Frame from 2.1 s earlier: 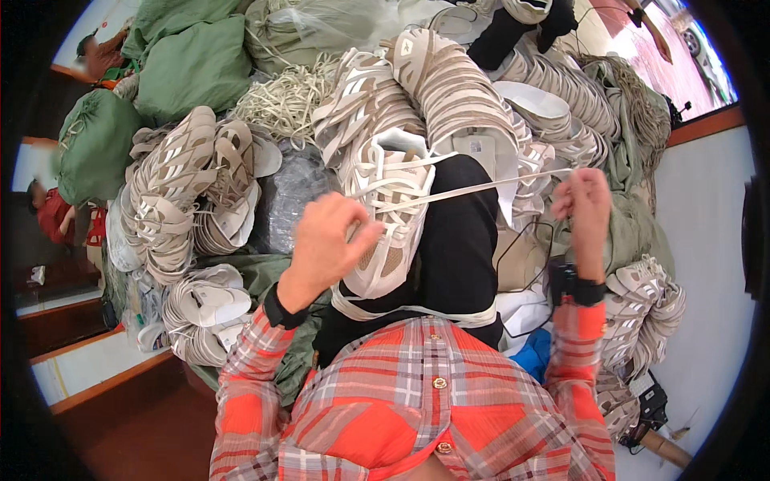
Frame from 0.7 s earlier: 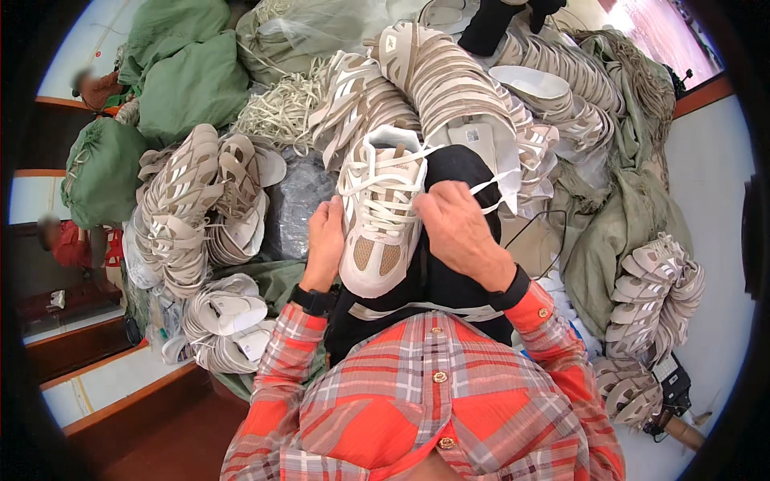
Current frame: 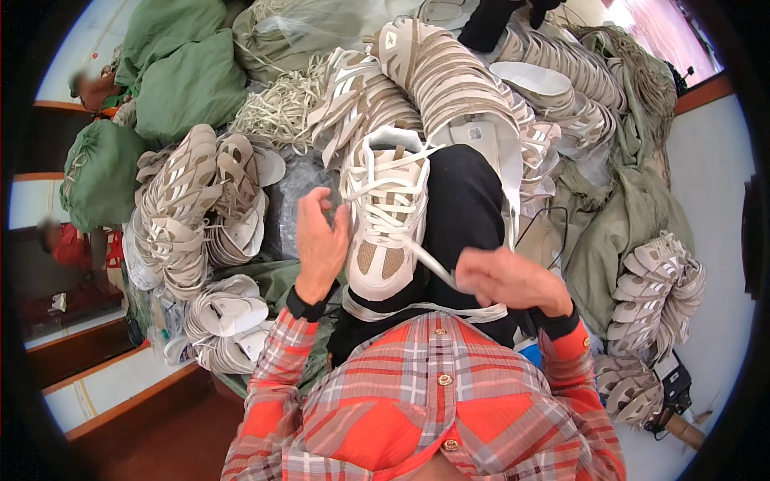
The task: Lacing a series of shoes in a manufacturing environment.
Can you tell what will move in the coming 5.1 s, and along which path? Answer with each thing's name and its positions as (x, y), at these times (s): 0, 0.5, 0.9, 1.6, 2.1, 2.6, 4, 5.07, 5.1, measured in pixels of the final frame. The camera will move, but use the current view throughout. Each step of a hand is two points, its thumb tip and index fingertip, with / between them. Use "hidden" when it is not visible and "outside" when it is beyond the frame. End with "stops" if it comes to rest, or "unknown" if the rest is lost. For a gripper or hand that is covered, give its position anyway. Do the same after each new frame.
flat cream shoelace: (399, 234) (408, 236) (407, 234) (391, 218) (388, 207) (348, 204) (371, 199) (373, 212) (373, 212)
left hand: (340, 202)/(334, 199) (398, 219)/(398, 213) (396, 221)/(406, 219) (374, 181)/(371, 166) (228, 148)/(234, 148) (46, 197)/(47, 190) (351, 202)/(356, 207) (361, 196)/(359, 210) (360, 198)/(360, 211)
right hand: (471, 268)/(471, 266) (432, 223)/(432, 222) (429, 222)/(430, 225) (410, 239)/(421, 229) (450, 242)/(462, 239) (383, 205)/(378, 200) (394, 206)/(396, 198) (385, 201)/(378, 199) (383, 197)/(378, 200)

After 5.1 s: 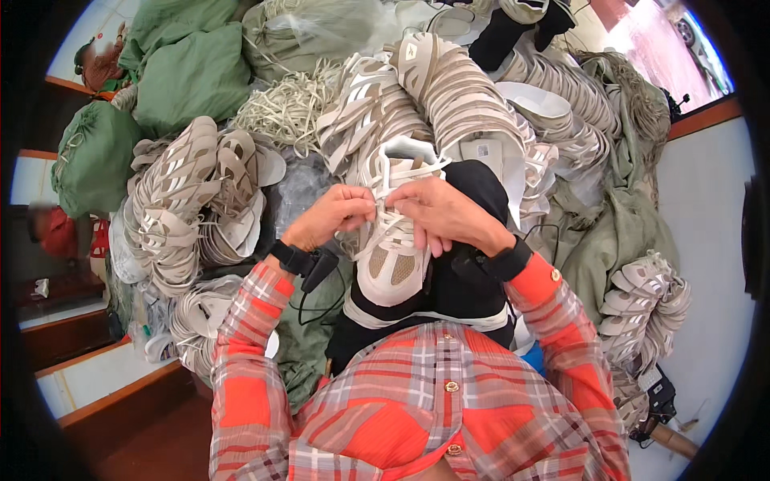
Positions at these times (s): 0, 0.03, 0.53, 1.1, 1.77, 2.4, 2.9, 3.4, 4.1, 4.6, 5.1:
beige and white sneaker upper: (397, 222) (397, 222) (397, 224) (397, 223) (405, 227) (437, 293) (407, 237) (399, 228) (400, 227) (400, 226) (406, 222)
flat cream shoelace: (384, 220) (383, 220) (382, 222) (412, 213) (416, 213) (663, 222) (361, 202) (394, 218) (399, 216) (402, 215) (409, 215)
left hand: (372, 203)/(369, 218) (371, 206)/(369, 219) (379, 213)/(373, 220) (385, 207)/(373, 216) (382, 216)/(392, 193) (598, 250)/(590, 252) (38, 208)/(46, 192) (379, 213)/(378, 207) (381, 209)/(377, 203) (385, 205)/(382, 200) (398, 204)/(400, 184)
right hand: (398, 210)/(388, 208) (396, 206)/(388, 208) (395, 211)/(405, 202) (511, 149)/(499, 154) (668, 263)/(667, 260) unknown

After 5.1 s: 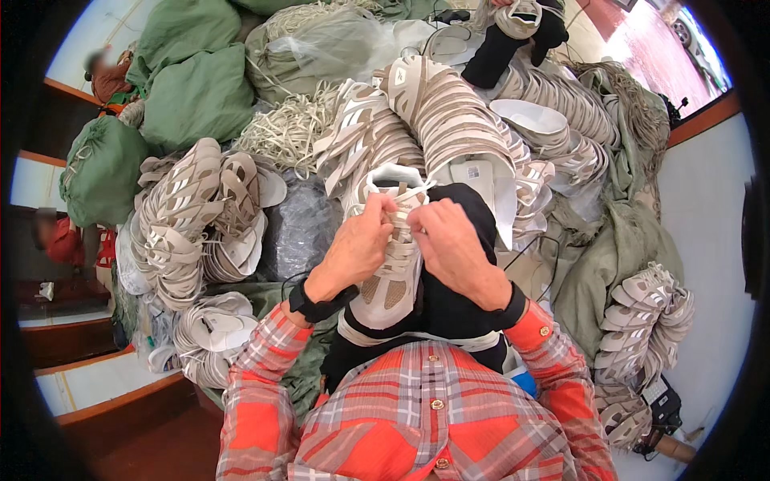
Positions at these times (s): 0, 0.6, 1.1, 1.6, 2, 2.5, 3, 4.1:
left hand: (387, 228)/(389, 208) (385, 221)/(387, 200) (384, 219)/(385, 200) (381, 227)/(377, 205) (384, 223)/(385, 205) (349, 264)/(344, 262) (347, 266)/(352, 257) (395, 235)/(394, 221)
right hand: (421, 232)/(414, 222) (416, 235)/(398, 209) (411, 233)/(394, 213) (473, 238)/(463, 218) (408, 232)/(411, 213) (573, 274)/(581, 265) (472, 265)/(480, 279) (430, 240)/(430, 238)

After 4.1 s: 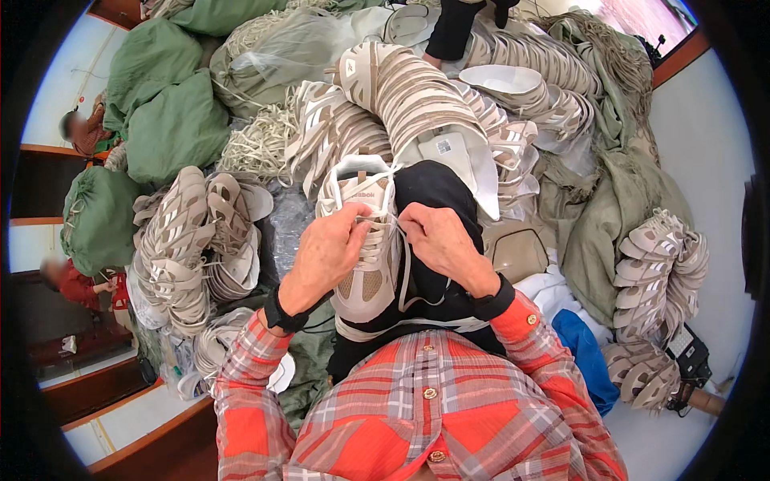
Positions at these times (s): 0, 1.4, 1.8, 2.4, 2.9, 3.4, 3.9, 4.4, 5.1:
beige and white sneaker upper: (365, 238) (363, 244) (363, 242) (359, 245) (355, 240) (358, 236) (361, 222) (356, 237) (363, 241)
flat cream shoelace: (379, 234) (370, 242) (372, 242) (378, 244) (361, 228) (343, 208) (312, 274) (359, 234) (358, 237)
left hand: (367, 226)/(364, 213) (373, 216)/(375, 220) (362, 201)/(360, 194) (356, 212)/(362, 223) (231, 186)/(233, 182) (78, 169)/(78, 168) (195, 179)/(211, 173) (329, 228)/(329, 232) (338, 209)/(335, 228)
right hand: (406, 224)/(406, 223) (402, 227)/(405, 226) (400, 228)/(400, 218) (396, 235)/(399, 225) (428, 295)/(436, 289) (391, 200)/(387, 199) (347, 293)/(350, 287) (354, 164)/(358, 160) (349, 207)/(347, 211)

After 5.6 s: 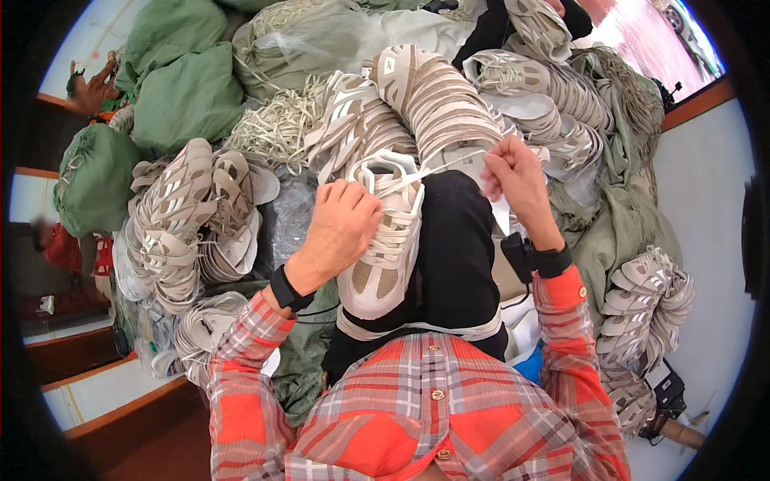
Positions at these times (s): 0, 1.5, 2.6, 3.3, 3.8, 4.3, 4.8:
flat cream shoelace: (395, 216) (498, 230) (459, 264) (428, 226) (383, 224) (382, 224) (385, 232)
left hand: (381, 219)/(375, 208) (435, 234)/(437, 227) (442, 271)/(437, 267) (395, 198)/(405, 192) (336, 186)/(347, 177) (334, 189)/(339, 176) (399, 206)/(401, 204)
right hand: (482, 157)/(485, 160) (634, 233)/(624, 229) (508, 271)/(506, 270) (527, 272)/(519, 266) (423, 213)/(426, 213) (427, 209)/(427, 199) (426, 208)/(431, 192)

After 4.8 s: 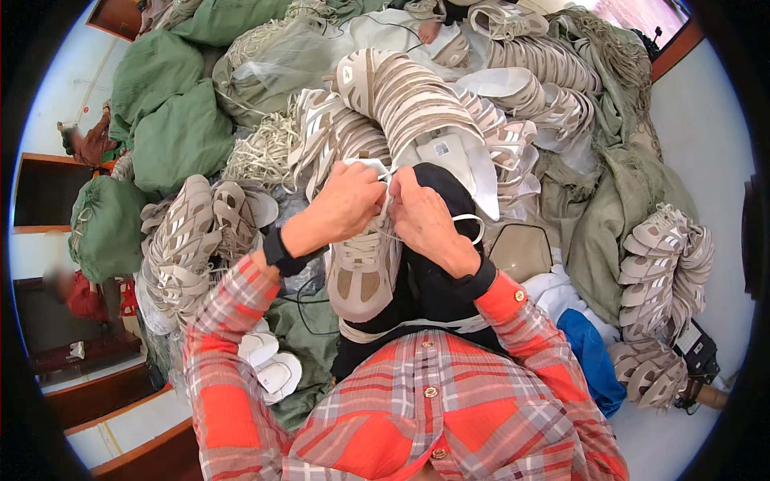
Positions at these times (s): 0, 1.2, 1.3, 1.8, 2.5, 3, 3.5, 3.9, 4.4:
beige and white sneaker upper: (363, 243) (363, 242) (363, 242) (363, 242) (363, 242) (386, 204) (454, 213) (444, 186) (444, 186)
flat cream shoelace: (367, 236) (356, 231) (359, 233) (368, 217) (353, 224) (396, 184) hidden hidden hidden
long curved stack of beige shoe uppers: (415, 109) (415, 109) (415, 109) (415, 109) (415, 109) (420, 98) (425, 124) (470, 142) (470, 142)
stack of unlaced white-striped shoe uppers: (333, 132) (333, 132) (333, 132) (333, 132) (333, 132) (333, 132) (333, 132) (333, 132) (359, 162)
left hand: (373, 208)/(374, 206) (302, 222)/(310, 221) (317, 233)/(325, 233) (367, 134)/(370, 150) (295, 151)/(317, 150) (350, 140)/(366, 140) (463, 166)/(470, 159) (297, 143)/(294, 136) (327, 126)/(342, 128)
right hand: (400, 206)/(400, 189) (382, 232)/(376, 213) (374, 236)/(367, 219) (386, 173)/(394, 171) (460, 146)/(470, 115) (487, 126)/(500, 119) (496, 175)/(495, 165) (406, 216)/(407, 208) (371, 203)/(387, 183)

